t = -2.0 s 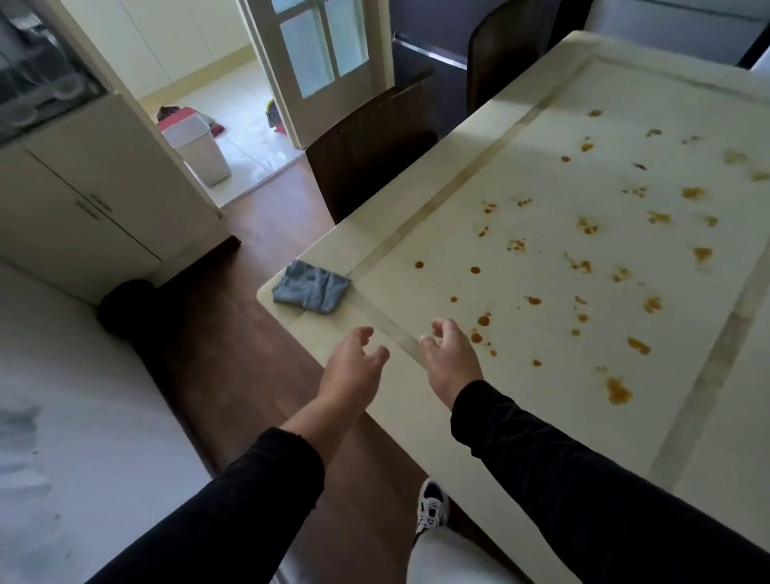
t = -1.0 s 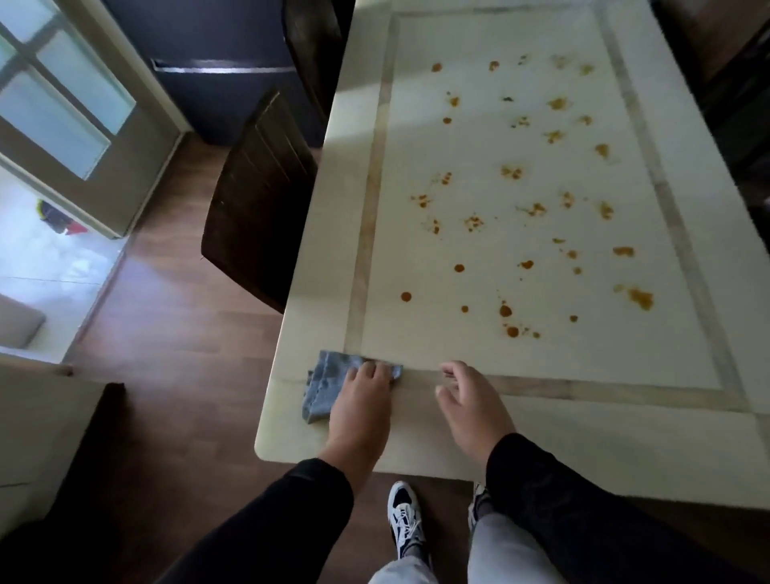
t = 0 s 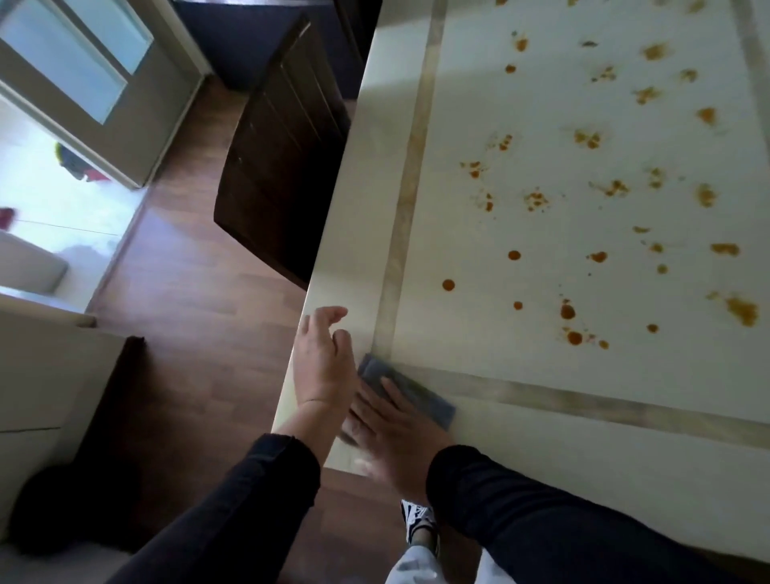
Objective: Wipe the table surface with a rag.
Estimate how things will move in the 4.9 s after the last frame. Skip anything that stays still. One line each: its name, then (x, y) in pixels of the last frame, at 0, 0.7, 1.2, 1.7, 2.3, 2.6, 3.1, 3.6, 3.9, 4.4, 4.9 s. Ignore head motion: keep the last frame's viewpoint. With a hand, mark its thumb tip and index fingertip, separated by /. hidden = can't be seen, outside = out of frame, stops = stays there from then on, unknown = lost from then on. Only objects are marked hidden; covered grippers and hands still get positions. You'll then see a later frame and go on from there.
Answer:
blue-gray rag: (401, 401) (451, 340) (471, 289) (545, 277) (606, 294) (605, 327) (616, 318) (608, 247) (617, 285) (555, 299) (504, 270)
left hand: (333, 335)/(341, 312) (394, 301)/(383, 268) (398, 302)/(384, 269) (484, 281)/(464, 241) (477, 281)/(465, 244) (476, 283)/(464, 246) (475, 284)/(463, 247) (482, 282)/(467, 247) (480, 284)/(465, 249) (473, 278)/(462, 247) (426, 232)/(423, 216)
right hand: (361, 464)/(346, 405) (422, 385)/(406, 336) (440, 323)/(440, 276) (506, 305)/(513, 262) (562, 322)/(569, 280) (562, 365)/(566, 315) (568, 362)/(574, 308) (563, 285)/(563, 239) (567, 331)/(576, 278) (522, 356)/(513, 299) (481, 321)/(466, 276)

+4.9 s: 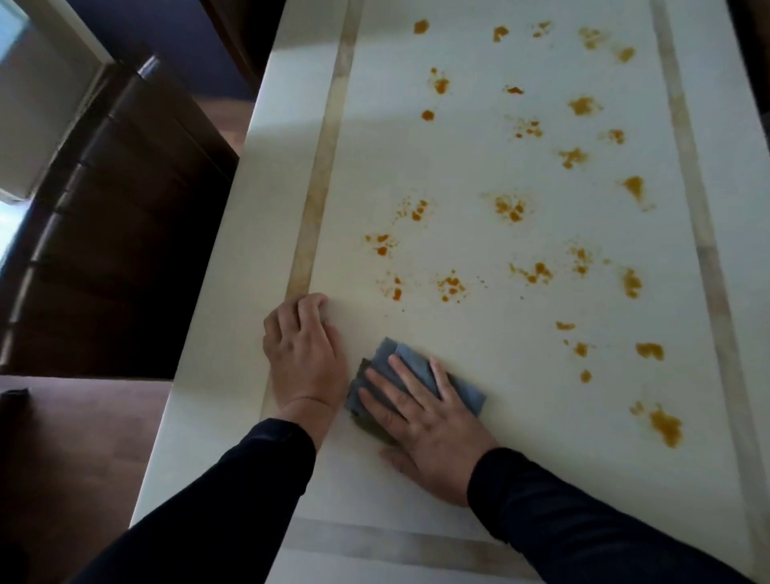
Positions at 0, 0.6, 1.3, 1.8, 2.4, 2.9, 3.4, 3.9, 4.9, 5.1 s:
blue-gray rag: (409, 390) (379, 300) (398, 230) (448, 242) (498, 339) (525, 310) (546, 302) (567, 344) (677, 374) (669, 424)
left hand: (322, 328)/(319, 306) (321, 319)/(315, 295) (321, 324)/(311, 291) (321, 324)/(312, 291) (348, 326)/(331, 285) (460, 327)/(444, 285) (460, 327)/(443, 285) (460, 328)/(445, 286) (512, 342)/(493, 300) (514, 343)/(492, 302)
right hand: (383, 449)/(369, 386) (352, 341)/(338, 293) (370, 261)/(367, 216) (415, 265)/(422, 221) (458, 369)/(470, 317) (487, 340)/(495, 290) (509, 332)/(516, 282) (531, 380)/(537, 326) (627, 386)/(645, 343) (612, 439)/(643, 392)

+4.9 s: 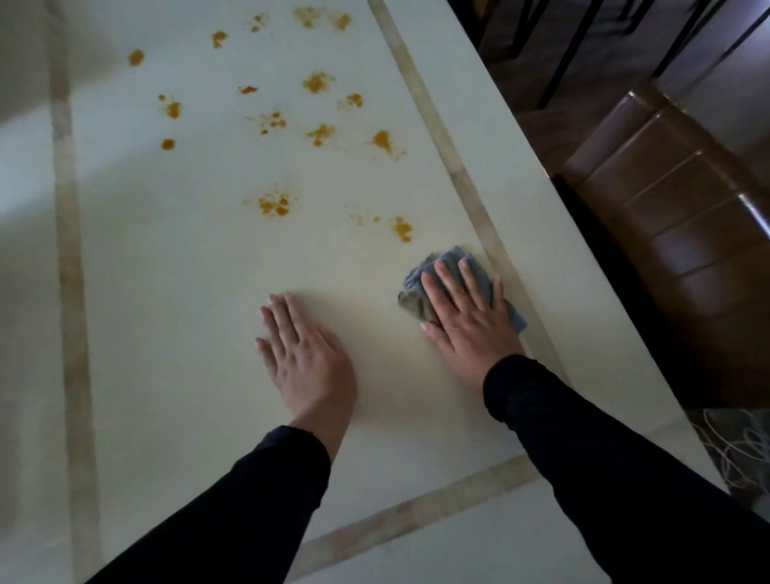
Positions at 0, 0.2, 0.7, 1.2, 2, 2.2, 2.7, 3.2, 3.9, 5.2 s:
blue-gray rag: (458, 294) (467, 340) (418, 272) (400, 227) (349, 200) (311, 250) (247, 227) (253, 220) (301, 247) (276, 161)
left hand: (311, 330)/(281, 299) (314, 331)/(281, 302) (313, 331)/(281, 302) (306, 322)/(280, 293) (215, 281)/(185, 262) (216, 281)/(184, 262) (216, 280)/(179, 257) (214, 279)/(179, 258) (201, 286)/(180, 257) (245, 200)/(218, 177)
right hand: (424, 323)/(430, 278) (429, 376)/(440, 322) (375, 309)/(387, 259) (372, 252)/(371, 211) (305, 214)/(332, 178) (275, 291)/(286, 243) (224, 273)/(213, 232) (235, 262)/(220, 222) (284, 285)/(272, 243) (257, 192)/(248, 159)

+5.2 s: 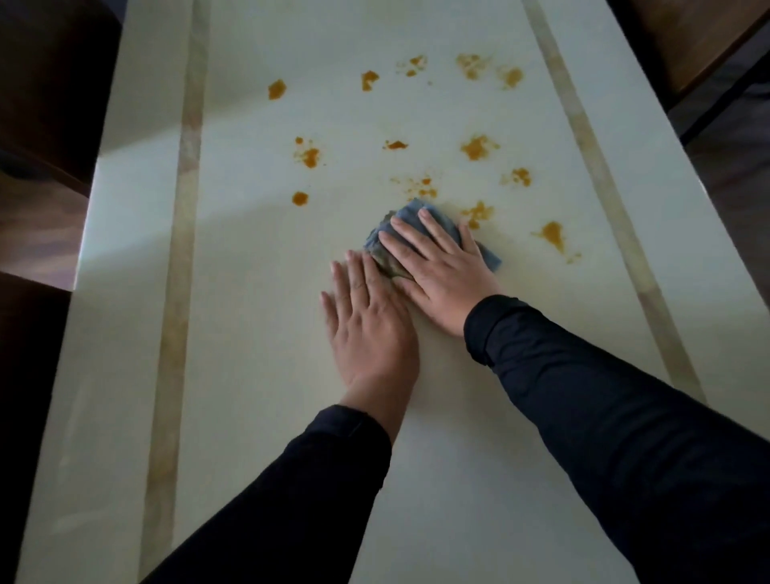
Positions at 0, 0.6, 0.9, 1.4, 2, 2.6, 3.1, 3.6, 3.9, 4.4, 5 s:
blue-gray rag: (425, 243) (563, 238) (586, 291) (621, 418) hidden hidden hidden hidden hidden hidden outside
left hand: (384, 289)/(356, 253) (383, 296)/(356, 259) (384, 297)/(359, 258) (463, 451)/(454, 419) unknown
right hand: (396, 277)/(390, 232) (528, 252)/(542, 209) (567, 307)/(579, 261) (665, 417)/(616, 415) unknown

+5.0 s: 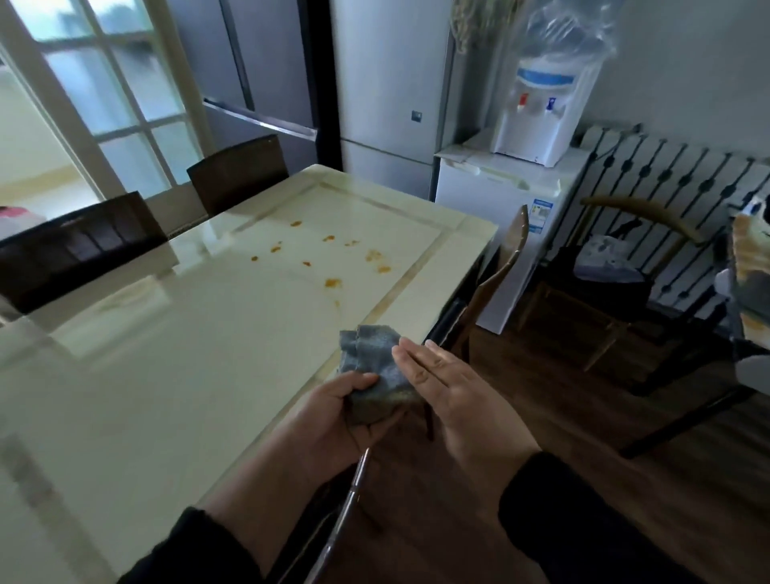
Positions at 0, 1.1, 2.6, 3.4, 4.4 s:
blue-gray rag: (377, 367) (340, 287) (310, 302) (329, 289) (307, 280)
left hand: (381, 382)/(401, 373) (341, 300)/(341, 293) (272, 327)/(256, 324) (295, 301)/(270, 295) (296, 299)/(273, 296)
right hand: (456, 400)/(397, 344) (380, 265)/(343, 267) (316, 318)/(294, 309) (330, 312)/(310, 297) (313, 295)/(291, 288)

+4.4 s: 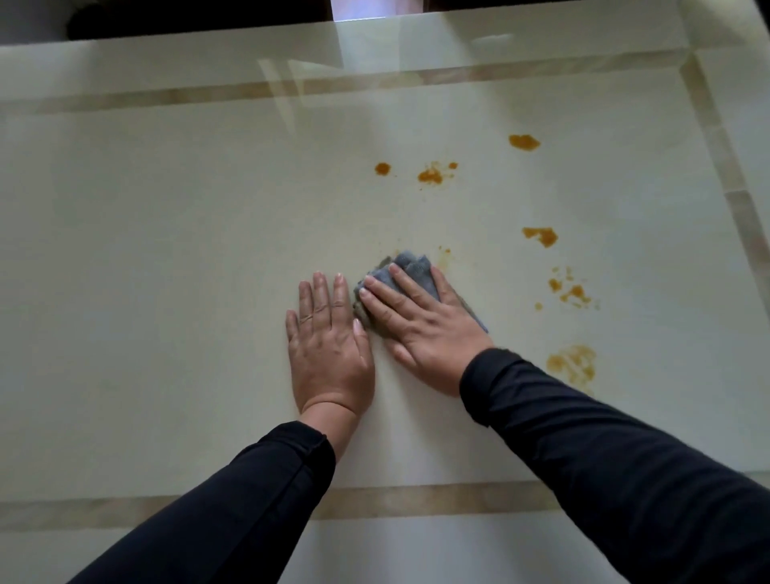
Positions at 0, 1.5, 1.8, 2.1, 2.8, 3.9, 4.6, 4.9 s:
blue-gray rag: (409, 297) (364, 206) (373, 199) (404, 160) (467, 222) (529, 379) (547, 386) (563, 326)
left hand: (353, 323)/(333, 279) (339, 293)/(317, 254) (338, 292)/(314, 251) (337, 292)/(315, 250) (336, 292)/(314, 251) (434, 351)/(413, 303) stops
right hand: (387, 337)/(370, 289) (337, 238)/(328, 192) (344, 227)/(343, 179) (375, 180)/(380, 138) (439, 246)/(444, 200) (496, 417)/(493, 360) (505, 431)/(511, 366) (529, 359)/(528, 304)

